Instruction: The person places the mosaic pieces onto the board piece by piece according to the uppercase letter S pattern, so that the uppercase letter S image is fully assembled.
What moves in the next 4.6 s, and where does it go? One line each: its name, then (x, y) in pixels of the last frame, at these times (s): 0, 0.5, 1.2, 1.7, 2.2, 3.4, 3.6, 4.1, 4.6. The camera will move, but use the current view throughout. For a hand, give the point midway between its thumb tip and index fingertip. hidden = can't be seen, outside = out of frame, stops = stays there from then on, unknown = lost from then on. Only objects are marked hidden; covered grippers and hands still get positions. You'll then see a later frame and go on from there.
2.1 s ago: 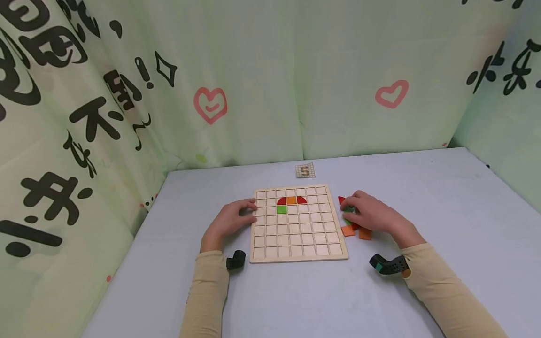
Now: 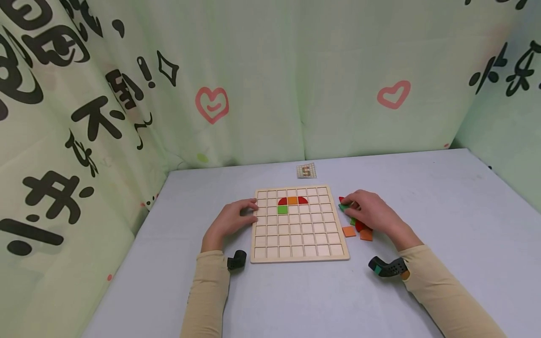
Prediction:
dark green quarter-circle tile: (343, 207) (337, 207) (294, 220) (282, 218) stops
right hand: (348, 208) (344, 206) (302, 220) (289, 218) (290, 218) (288, 217) (287, 217) (290, 215) (312, 207)

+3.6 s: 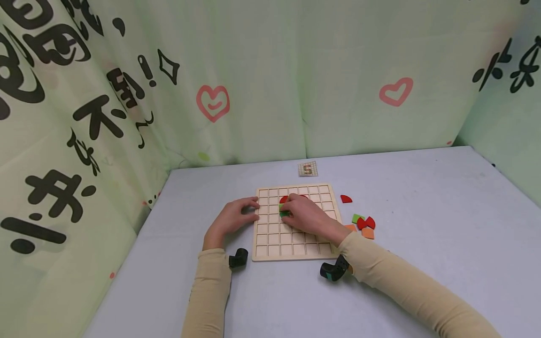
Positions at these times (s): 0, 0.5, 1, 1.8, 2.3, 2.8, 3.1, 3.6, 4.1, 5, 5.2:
orange square tile: (351, 227) (351, 227) (351, 227) (351, 227) (351, 227) (351, 229) (352, 229) (351, 223) (350, 218) (340, 217) (331, 216)
right hand: (289, 215) (291, 213) (313, 205) (361, 216) (360, 219) (354, 231) (356, 230) (355, 224) (354, 219) (344, 217) (337, 217)

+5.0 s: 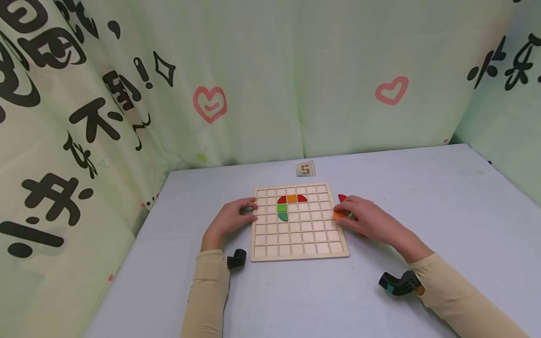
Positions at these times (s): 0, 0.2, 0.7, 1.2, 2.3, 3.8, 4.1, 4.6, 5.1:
orange square tile: (337, 216) (329, 215) (309, 217) (296, 217) stops
right hand: (341, 216) (334, 216) (314, 217) (300, 217) (299, 216) (355, 188) (355, 190) (352, 197) (350, 200)

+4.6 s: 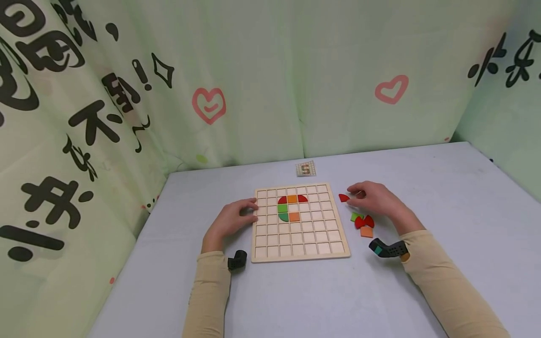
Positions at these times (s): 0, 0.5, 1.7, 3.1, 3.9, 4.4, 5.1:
red quarter-circle tile: (344, 198) (344, 199) (344, 201) (314, 199) (305, 214) stops
right hand: (353, 197) (351, 200) (348, 203) (318, 201) (311, 214) stops

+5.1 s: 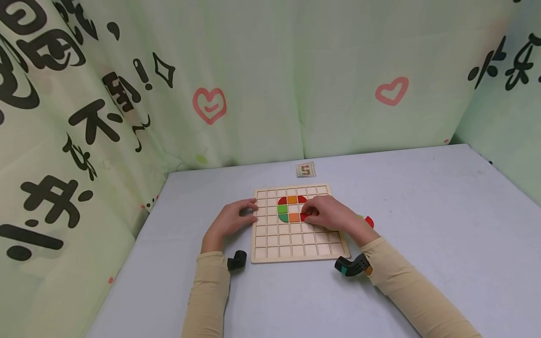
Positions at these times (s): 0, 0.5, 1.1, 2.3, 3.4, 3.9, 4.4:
light green square tile: (354, 219) (354, 219) (354, 219) (357, 216) (352, 210) (332, 216) (314, 218)
right hand: (311, 217) (332, 202) (355, 208) (361, 215) (355, 211) (338, 216) (318, 220)

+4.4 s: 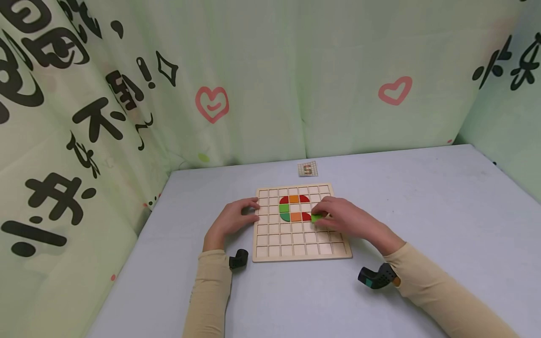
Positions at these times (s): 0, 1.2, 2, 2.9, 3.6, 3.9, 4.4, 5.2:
light green square tile: (316, 218) (307, 226) stops
right hand: (320, 219) (315, 226) (315, 225) (363, 219) (376, 226) stops

